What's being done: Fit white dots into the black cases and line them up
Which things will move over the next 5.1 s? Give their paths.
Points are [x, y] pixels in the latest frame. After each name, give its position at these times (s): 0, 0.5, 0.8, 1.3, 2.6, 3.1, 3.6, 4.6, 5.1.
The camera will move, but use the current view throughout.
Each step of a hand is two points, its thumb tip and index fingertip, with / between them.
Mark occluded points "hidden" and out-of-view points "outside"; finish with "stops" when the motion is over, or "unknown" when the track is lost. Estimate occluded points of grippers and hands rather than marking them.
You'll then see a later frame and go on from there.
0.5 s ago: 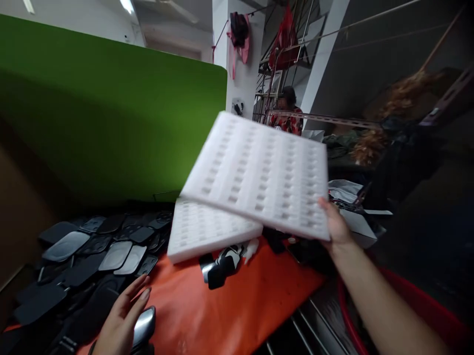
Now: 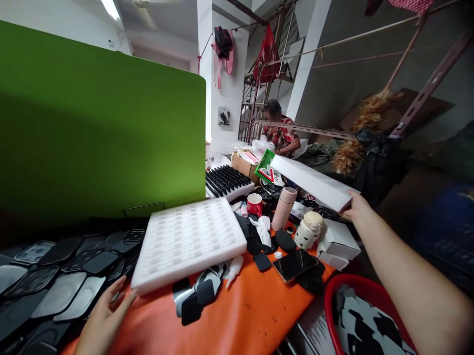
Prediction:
white foam slotted tray: [311, 182] [313, 206] [301, 214] stops
small white glue bottle: [234, 269] [234, 269] [234, 269] [234, 269] [233, 273] [244, 248] [243, 249] [238, 251] [238, 251]
right hand: [349, 191]/[338, 192] [322, 208]/[324, 202] [238, 231]/[238, 229] [229, 229]/[227, 224] [241, 274]/[229, 262] [242, 252]/[243, 244] unknown

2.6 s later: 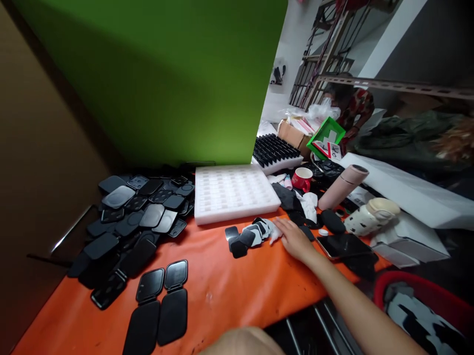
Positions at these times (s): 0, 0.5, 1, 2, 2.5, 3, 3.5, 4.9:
small white glue bottle: [276, 233] [287, 215] stops
black hinged case: [174, 300] [174, 300] [174, 300] [194, 295] [209, 300] [220, 305] [215, 305] [200, 162]
right hand: [283, 235]/[272, 223] [285, 218]/[285, 212] unknown

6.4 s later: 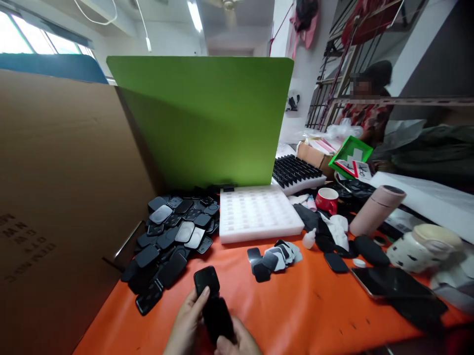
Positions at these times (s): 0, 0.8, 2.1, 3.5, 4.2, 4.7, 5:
black hinged case: [213, 304] [245, 286] [226, 194] [230, 193] stops
black hinged case: hidden hidden hidden [234, 273] [246, 346] outside [259, 353]
left hand: [211, 288]/[213, 288] [239, 300]/[237, 272] [245, 223]/[240, 211] [228, 275]/[233, 270] [250, 339]/[253, 321] outside/[274, 343] outside/[270, 347]
right hand: [219, 332]/[214, 319] [249, 279]/[244, 285] [225, 195]/[226, 193] [275, 267]/[268, 260] outside unknown

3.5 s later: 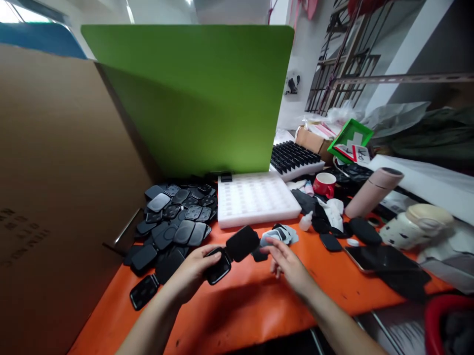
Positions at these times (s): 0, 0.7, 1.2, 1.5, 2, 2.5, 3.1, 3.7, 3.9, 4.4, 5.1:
black hinged case: [232, 253] [245, 317] [263, 335] [257, 322] [257, 309] [255, 311] [255, 308] [256, 303] [254, 300] [255, 300] [258, 294]
slim metal hand tool: hidden hidden hidden outside [266, 312] [267, 322] [261, 322] [260, 318] [260, 318] [263, 315] [261, 307]
left hand: [226, 255]/[231, 251] [248, 311]/[251, 296] [264, 336]/[270, 313] [259, 339]/[266, 317] [253, 344]/[255, 295] [260, 334]/[260, 295] [258, 329]/[250, 289] [258, 324]/[251, 289] [257, 324]/[251, 287] [258, 321]/[253, 284] [259, 317]/[256, 279]
right hand: [272, 247]/[265, 241] outside unknown

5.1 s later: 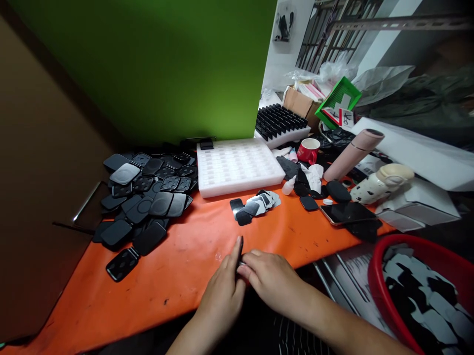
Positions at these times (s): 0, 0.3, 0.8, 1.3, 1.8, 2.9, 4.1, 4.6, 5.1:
black hinged case: [241, 253] [241, 253] [245, 254] [246, 252] [244, 254] [244, 254] [246, 278] [246, 272] [245, 263]
slim metal hand tool: [244, 264] [249, 267] [252, 268] [253, 266] [250, 266] [250, 269] [265, 266] [248, 261] [252, 271]
left hand: [242, 272]/[238, 241] [242, 270]/[238, 241] [244, 271]/[243, 241] [247, 269]/[243, 241] [245, 270]/[243, 241] [250, 274]/[246, 245] [248, 271]/[254, 259] [246, 279]/[250, 257] [241, 286]/[246, 261]
right hand: [242, 269]/[246, 276] [240, 272]/[247, 276] [242, 271]/[251, 275] [242, 269]/[253, 276] [242, 269]/[251, 276] [241, 267]/[249, 278] [258, 247]/[251, 263] [251, 261]/[251, 277] [245, 269]/[248, 280]

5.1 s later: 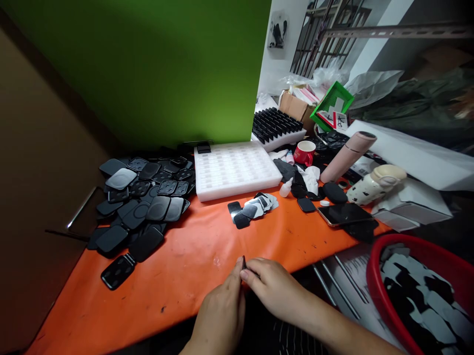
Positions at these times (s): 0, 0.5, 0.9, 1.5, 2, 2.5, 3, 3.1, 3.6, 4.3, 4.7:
black hinged case: [244, 266] [230, 266] [238, 277] [231, 264] [230, 271] [208, 234] stops
black hinged case: [133, 257] [133, 257] [133, 257] [133, 257] [133, 257] [133, 257] [152, 271] [192, 269] [230, 251] [234, 256] [242, 256]
slim metal hand tool: [251, 274] [257, 285] [265, 289] [258, 289] [259, 291] [277, 272] [253, 251] [256, 251] [266, 244] [248, 253] [247, 254]
left hand: [240, 289]/[245, 264] [235, 269]/[238, 257] [234, 293]/[252, 268] [235, 266]/[239, 259] [231, 269]/[237, 259] [193, 231]/[191, 217] [168, 274]/[167, 268] [187, 275]/[188, 266] [221, 246]/[215, 230] [237, 261]/[239, 244] [239, 278]/[241, 243]
right hand: [244, 272]/[247, 283] [246, 258]/[240, 275] [250, 261]/[251, 277] [249, 268]/[241, 278] [249, 253]/[248, 266] [276, 242]/[269, 256] [252, 250]/[246, 254] [245, 253]/[243, 248] [255, 245]/[256, 241] [250, 256]/[245, 265] [248, 259]/[246, 263]

